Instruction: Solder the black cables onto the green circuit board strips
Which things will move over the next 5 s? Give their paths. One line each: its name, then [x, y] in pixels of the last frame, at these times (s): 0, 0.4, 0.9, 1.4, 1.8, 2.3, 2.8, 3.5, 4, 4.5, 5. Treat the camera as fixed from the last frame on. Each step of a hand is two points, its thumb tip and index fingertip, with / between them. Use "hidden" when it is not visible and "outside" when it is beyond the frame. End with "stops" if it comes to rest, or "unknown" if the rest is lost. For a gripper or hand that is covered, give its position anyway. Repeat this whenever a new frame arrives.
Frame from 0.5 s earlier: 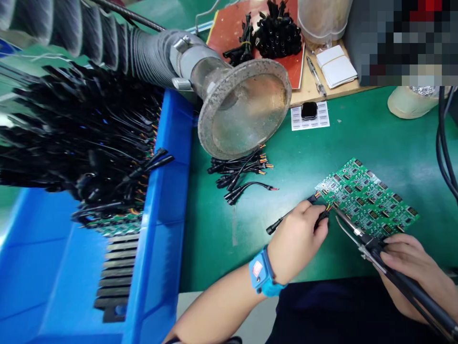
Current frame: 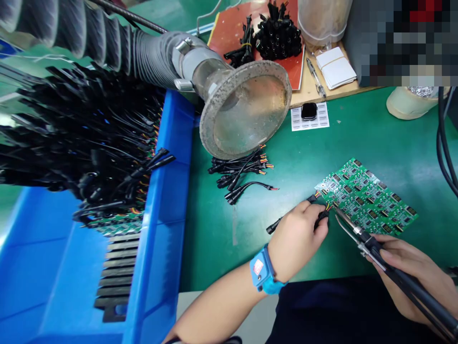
right hand: [379, 265]/[372, 256] [380, 264]/[370, 259] [381, 264]/[379, 253] [372, 267]/[364, 255] [373, 265]/[364, 259] [371, 267]/[362, 260] [369, 266]/[360, 258] unknown

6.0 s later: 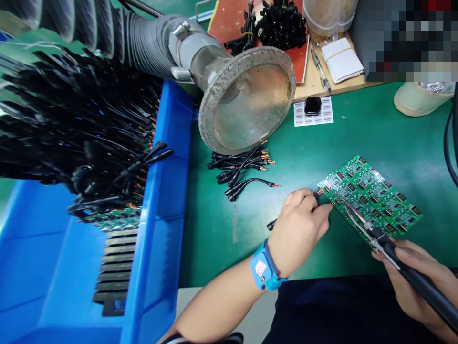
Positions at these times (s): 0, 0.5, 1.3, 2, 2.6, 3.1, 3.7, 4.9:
soldering iron: [406, 269] [411, 258] [411, 232] [398, 227] [393, 237] [411, 263] [401, 274] [399, 271]
black split cable: [295, 222] [277, 230] stops
black split cable: [248, 181] [252, 184] [344, 249] [348, 250] [335, 244] [322, 241] [322, 254] [322, 254]
left hand: [327, 215]/[332, 208] [270, 179]/[272, 178] [353, 224]/[347, 218] [364, 235]/[358, 230] [342, 218]/[346, 224] [334, 212]/[328, 208] [333, 217]/[332, 212] [333, 217]/[332, 210]
right hand: [386, 264]/[383, 255] [386, 266]/[390, 249] [383, 226]/[389, 207] [360, 225]/[372, 205] [361, 225]/[363, 219] [391, 257]/[397, 248] [385, 268]/[389, 259] [384, 268]/[386, 257]

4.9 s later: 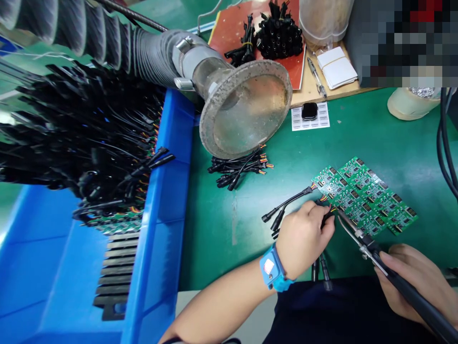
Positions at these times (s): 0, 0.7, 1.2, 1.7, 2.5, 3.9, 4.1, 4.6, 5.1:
soldering iron: [394, 272] [392, 273] [393, 273] [390, 273] [396, 256] [379, 255] [378, 255] [378, 253] [392, 252]
green circuit board strip: [346, 201] [346, 201] [346, 201] [346, 201] [330, 190] [335, 189] stops
black split cable: [320, 256] [321, 257] [322, 256] [323, 256] [300, 233] [289, 237] [289, 237] hidden hidden
left hand: [331, 219]/[329, 212] [330, 218]/[330, 209] [329, 217]/[329, 208] [330, 217]/[329, 209] [311, 201]/[315, 196] [315, 202]/[321, 202] [315, 203]/[322, 202] [317, 202]/[319, 201] [320, 205]/[318, 205]
right hand: [380, 269]/[381, 258] [376, 269]/[380, 257] [376, 268]/[377, 253] [376, 267]/[374, 254] [382, 258]/[380, 244] [373, 260]/[362, 244] [373, 258]/[362, 242] [373, 260]/[364, 241] [380, 256]/[378, 237]

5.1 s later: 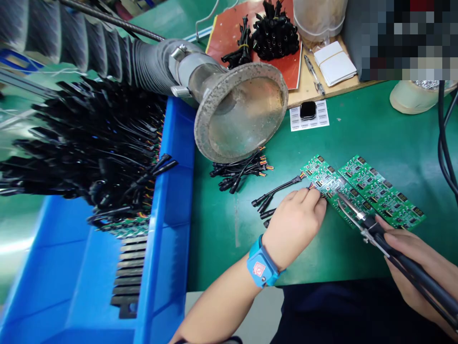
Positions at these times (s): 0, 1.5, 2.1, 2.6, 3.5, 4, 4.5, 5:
soldering iron: [397, 254] [391, 255] [388, 257] [388, 256] hidden hidden hidden [399, 218]
black split cable: hidden [305, 249] [306, 251] [307, 235] [309, 206] stops
black split cable: hidden hidden hidden hidden hidden [246, 171] [309, 214] [344, 241]
left hand: [320, 206]/[320, 206] [326, 204]/[328, 202] [325, 202]/[327, 203] [326, 201]/[325, 204] [323, 202]/[317, 192] [248, 178]/[248, 170] [310, 221]/[316, 208] [347, 253]/[346, 247]
right hand: [385, 258]/[381, 239] [385, 264]/[374, 247] [381, 265]/[370, 248] [380, 263]/[369, 246] unknown

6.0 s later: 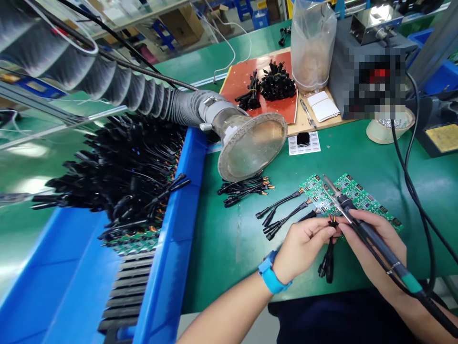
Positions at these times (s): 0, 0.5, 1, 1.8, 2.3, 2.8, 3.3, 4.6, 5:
soldering iron: [372, 235] [374, 229] [375, 230] [372, 227] [360, 242] [386, 257] [384, 283] [382, 283] [380, 281]
black split cable: [329, 250] [328, 253] [335, 232] [329, 247] [328, 229] [308, 244] [318, 231] stops
left hand: [340, 229]/[346, 232] [344, 237]/[349, 248] [337, 234]/[346, 237] [339, 230]/[349, 230] [331, 232]/[338, 225] [323, 224]/[314, 213] [324, 232]/[322, 230] [323, 231]/[324, 228] [324, 231]/[325, 227]
right hand: [345, 228]/[351, 210] [348, 225]/[352, 212] [346, 226]/[355, 211] [345, 225]/[358, 210] [338, 230]/[337, 217] [369, 254]/[367, 241] [376, 285]/[367, 277] [374, 284]/[362, 274] [372, 284]/[359, 269]

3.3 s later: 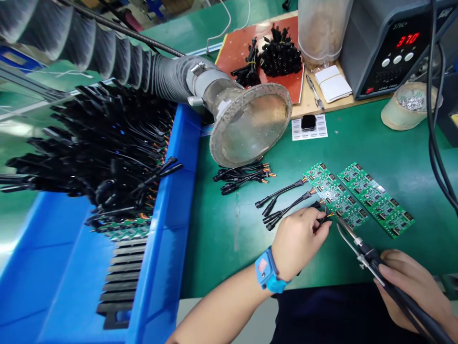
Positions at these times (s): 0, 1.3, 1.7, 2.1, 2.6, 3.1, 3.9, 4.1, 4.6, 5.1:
soldering iron: [390, 279] [387, 279] [385, 277] [386, 275] [390, 274] [386, 274] [386, 274] [385, 274] [396, 267] [397, 263]
green circuit board strip: [336, 195] [336, 195] [336, 195] [336, 195] [336, 195] [336, 195] [336, 195] [336, 195] [336, 195] [322, 185]
black split cable: [321, 223] [323, 222] [324, 223] [324, 223] [323, 222] [322, 221] [319, 225] [319, 224] [320, 222] [304, 212]
left hand: [327, 225]/[326, 222] [327, 223]/[328, 220] [328, 223]/[329, 219] [328, 222]/[329, 217] [328, 222]/[329, 214] [327, 223]/[330, 215] [327, 222]/[330, 213] [327, 222]/[330, 213] [326, 220]/[326, 212] [314, 208]/[316, 204]
right hand: [380, 279]/[373, 273] [377, 278]/[368, 269] [376, 277]/[364, 264] [378, 273]/[373, 258] [381, 270]/[378, 255] [375, 271]/[366, 257] [377, 269]/[368, 257] [375, 271]/[369, 255] [385, 268]/[387, 256] [383, 264]/[382, 251]

